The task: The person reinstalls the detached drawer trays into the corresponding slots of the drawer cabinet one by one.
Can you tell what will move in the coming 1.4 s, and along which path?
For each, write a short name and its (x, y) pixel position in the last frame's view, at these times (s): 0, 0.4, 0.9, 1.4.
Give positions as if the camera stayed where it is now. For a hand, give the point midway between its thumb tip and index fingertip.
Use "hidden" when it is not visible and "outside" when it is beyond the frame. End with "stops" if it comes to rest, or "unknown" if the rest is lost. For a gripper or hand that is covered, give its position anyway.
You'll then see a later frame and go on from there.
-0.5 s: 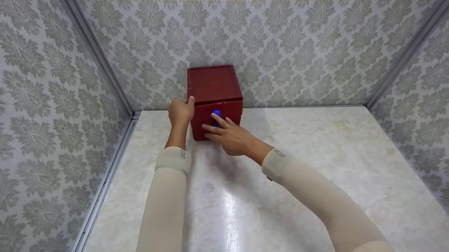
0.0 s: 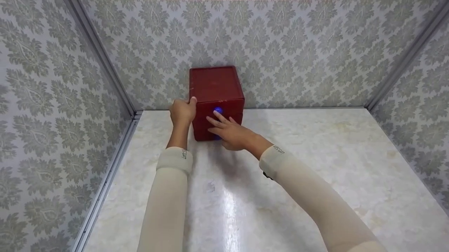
right hand: (211, 134) (210, 135) (229, 115) (279, 104)

